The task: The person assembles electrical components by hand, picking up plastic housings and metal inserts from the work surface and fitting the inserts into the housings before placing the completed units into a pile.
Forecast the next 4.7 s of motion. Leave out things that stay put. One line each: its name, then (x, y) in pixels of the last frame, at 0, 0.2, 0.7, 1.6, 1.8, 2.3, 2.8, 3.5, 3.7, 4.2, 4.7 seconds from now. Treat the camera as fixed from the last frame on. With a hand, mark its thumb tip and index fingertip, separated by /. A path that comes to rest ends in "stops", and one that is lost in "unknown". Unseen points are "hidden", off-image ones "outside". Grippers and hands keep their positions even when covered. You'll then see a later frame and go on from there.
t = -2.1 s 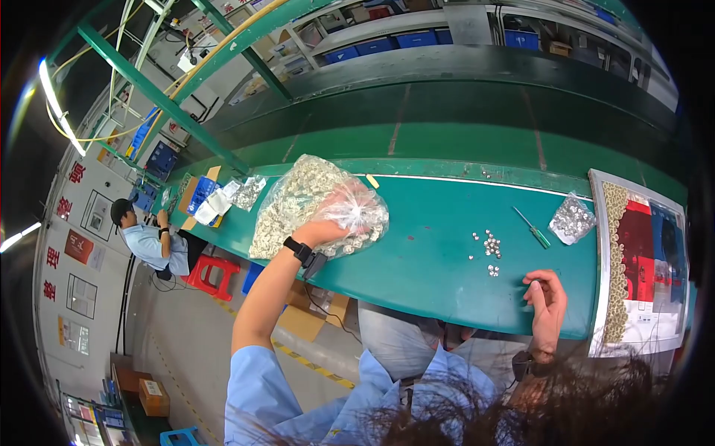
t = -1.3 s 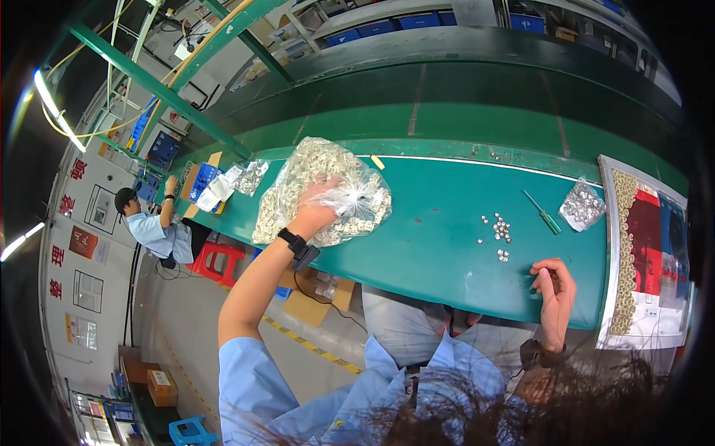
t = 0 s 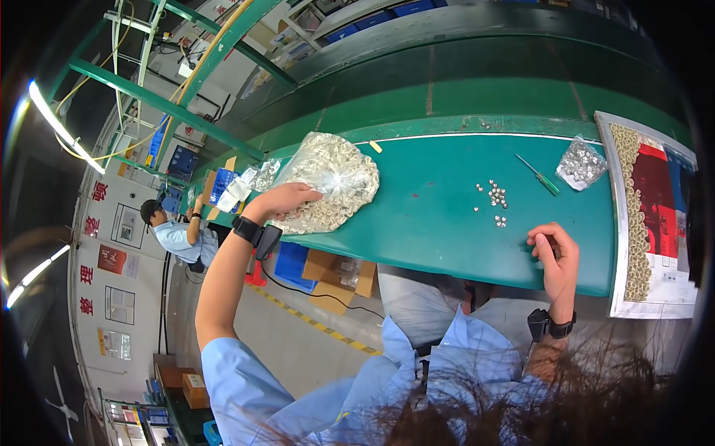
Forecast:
handful of cream plastic housings: (304, 202) (299, 201) (391, 160) (429, 165) (426, 164) (413, 166) stops
cream plastic housing: hidden hidden hidden hidden hidden (447, 216) (448, 233) stops
small metal insert: hidden hidden hidden hidden hidden (470, 225) (470, 230) (450, 233) stops
left hand: (319, 196)/(315, 202) (315, 192)/(314, 203) (401, 157)/(397, 161) (438, 183)/(435, 169) (432, 191)/(431, 175) (446, 231)/(449, 217) (444, 247)/(452, 230) (448, 244)/(442, 231) stops
right hand: (536, 235)/(530, 236) (536, 234)/(530, 236) (535, 238)/(529, 240) (485, 224)/(488, 216) (479, 229)/(482, 222) (473, 234)/(467, 223) (474, 235)/(472, 223) (456, 240)/(452, 226) stops

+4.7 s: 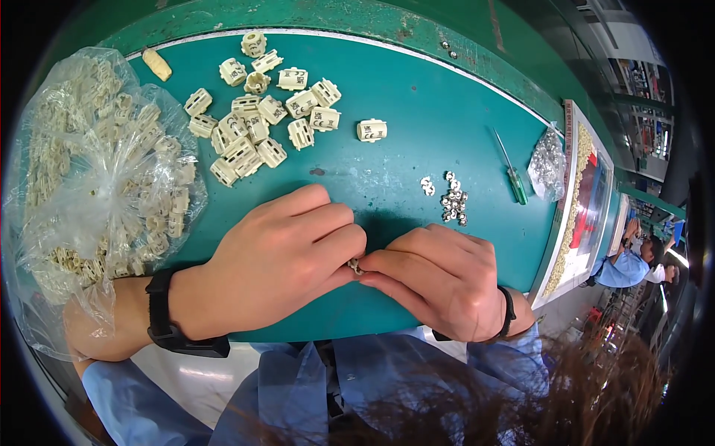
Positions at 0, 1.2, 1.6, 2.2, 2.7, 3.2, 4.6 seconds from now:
cream plastic housing: (354, 265) (350, 314) (353, 308) stops
cream plastic housing: hidden hidden hidden hidden hidden (215, 171) (353, 271)
left hand: (338, 274)/(338, 259) (326, 314)/(343, 300) (332, 321)/(355, 294) (330, 323)/(353, 290) (247, 193)/(261, 141) (213, 196)/(224, 146) (341, 275)/(362, 272)
right hand: (372, 278)/(371, 261) (450, 262)/(451, 250) (449, 249)/(451, 243) (446, 246)/(445, 241) (412, 236)/(407, 227) (397, 242)/(397, 224) (412, 270)/(397, 257)

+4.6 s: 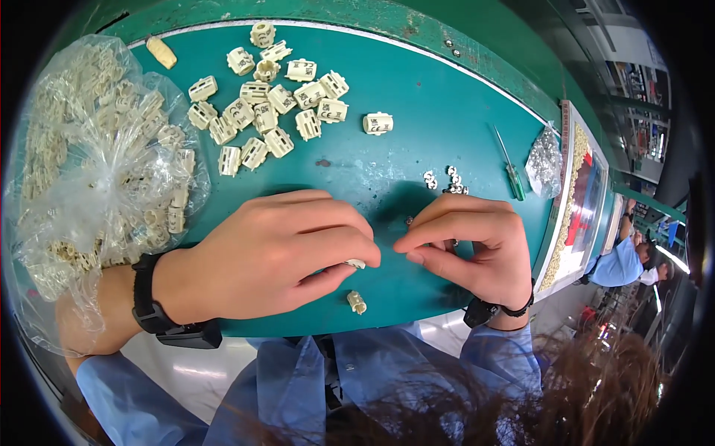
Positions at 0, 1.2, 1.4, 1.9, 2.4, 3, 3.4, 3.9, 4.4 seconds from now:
cream plastic housing: (355, 263) (352, 267) (351, 266) (352, 265) (351, 265) (349, 265) (353, 265) (352, 293) (349, 290)
small metal insert: hidden (376, 251) (380, 250) (376, 256) (355, 270) (353, 270) hidden hidden hidden
small metal insert: hidden hidden hidden hidden hidden hidden hidden (405, 235) (398, 218)
left hand: (343, 268)/(365, 264) (336, 282)/(354, 259) (336, 280)/(351, 260) (338, 274)/(345, 258) unknown
right hand: (413, 263)/(399, 249) (387, 261)/(383, 241) (390, 263)/(386, 243) (387, 265)/(380, 252) (371, 276)/(362, 263) (368, 277)/(359, 263) (388, 265)/(384, 248) (416, 240)/(417, 226) (405, 242)/(408, 233)

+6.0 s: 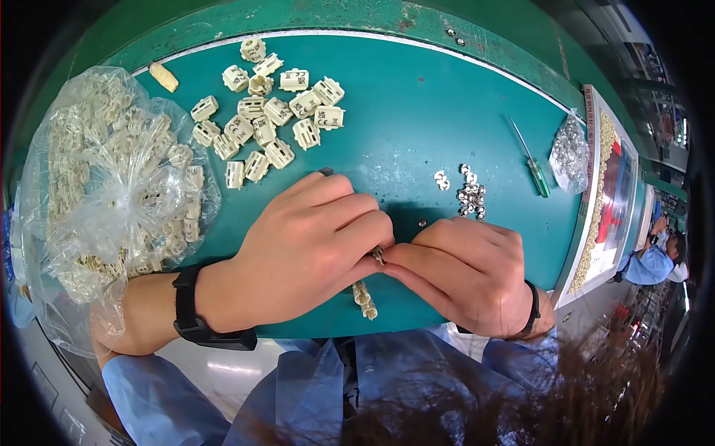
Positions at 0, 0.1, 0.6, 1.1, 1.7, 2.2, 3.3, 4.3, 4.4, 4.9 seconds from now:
cream plastic housing: hidden hidden (381, 269) (382, 287) stops
cream plastic housing: hidden hidden hidden hidden (353, 213) (360, 237) (375, 246) (376, 275) stops
small metal insert: (422, 223) (422, 223) (422, 223) (419, 223) (413, 230) (407, 240) (383, 249) hidden hidden hidden
right hand: (396, 270)/(396, 254) (395, 271)/(394, 255) (447, 225)/(449, 205) (428, 229)/(428, 219) (424, 234)/(422, 224) (420, 244)/(416, 236) (399, 255)/(397, 242) (456, 244)/(453, 233) (444, 239)/(439, 227) (411, 241)/(405, 226)

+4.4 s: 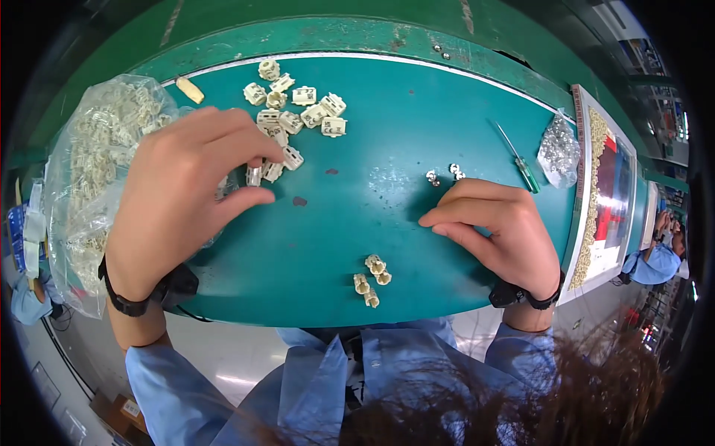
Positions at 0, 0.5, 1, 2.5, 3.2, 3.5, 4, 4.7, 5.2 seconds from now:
cream plastic housing: (273, 171) (273, 172) (345, 233) (356, 240) (364, 243) (362, 242) (362, 244) (363, 258) (358, 264)
small metal insert: hidden (399, 230) (401, 236) (384, 235) (384, 237) (368, 250) (366, 252) hidden hidden
left hand: (258, 195)/(270, 159) (261, 193)/(272, 158) (325, 233)/(340, 221) (348, 249)/(359, 234) (355, 252)/(355, 238) (358, 252)/(349, 237) (357, 254)/(349, 239) (341, 264)/(361, 249) (293, 170)/(300, 143)
right hand: (437, 233)/(432, 222) (407, 237)/(401, 223) (411, 240)/(404, 226) (395, 240)/(387, 224) (393, 245)/(383, 231) (381, 257)/(370, 244) (379, 258)/(370, 244) (416, 233)/(413, 216) (407, 238)/(406, 224)

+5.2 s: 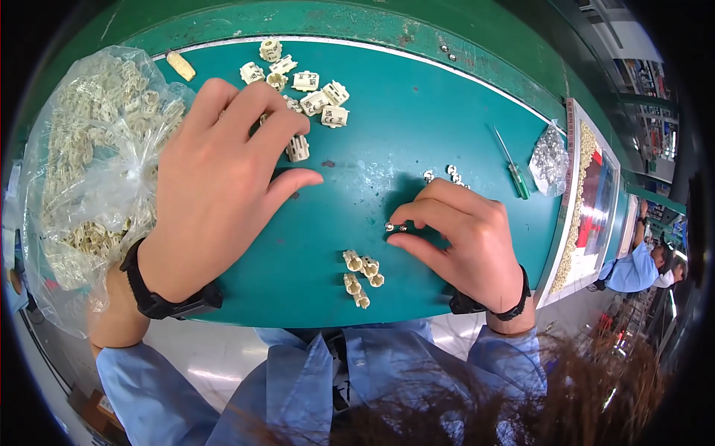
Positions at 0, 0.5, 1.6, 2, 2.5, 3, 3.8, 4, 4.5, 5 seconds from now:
cream plastic housing: (297, 147) (343, 220) (357, 242) (360, 240) (356, 252) stops
cream plastic housing: (246, 160) (246, 160) (246, 160) (246, 160) (247, 161) (249, 162) (344, 222) (347, 224) (357, 228) (354, 228)
small metal insert: hidden hidden hidden hidden hidden hidden (385, 233) (386, 232) (371, 234) (359, 232)
left hand: (287, 161)/(299, 132) (331, 218)/(341, 210) (344, 247)/(349, 226) (341, 248)/(346, 231) (311, 229)/(336, 214) (234, 194)/(247, 157) (331, 240)/(343, 217) (331, 237)/(346, 217) (342, 237)/(350, 221) (345, 240)/(343, 221)

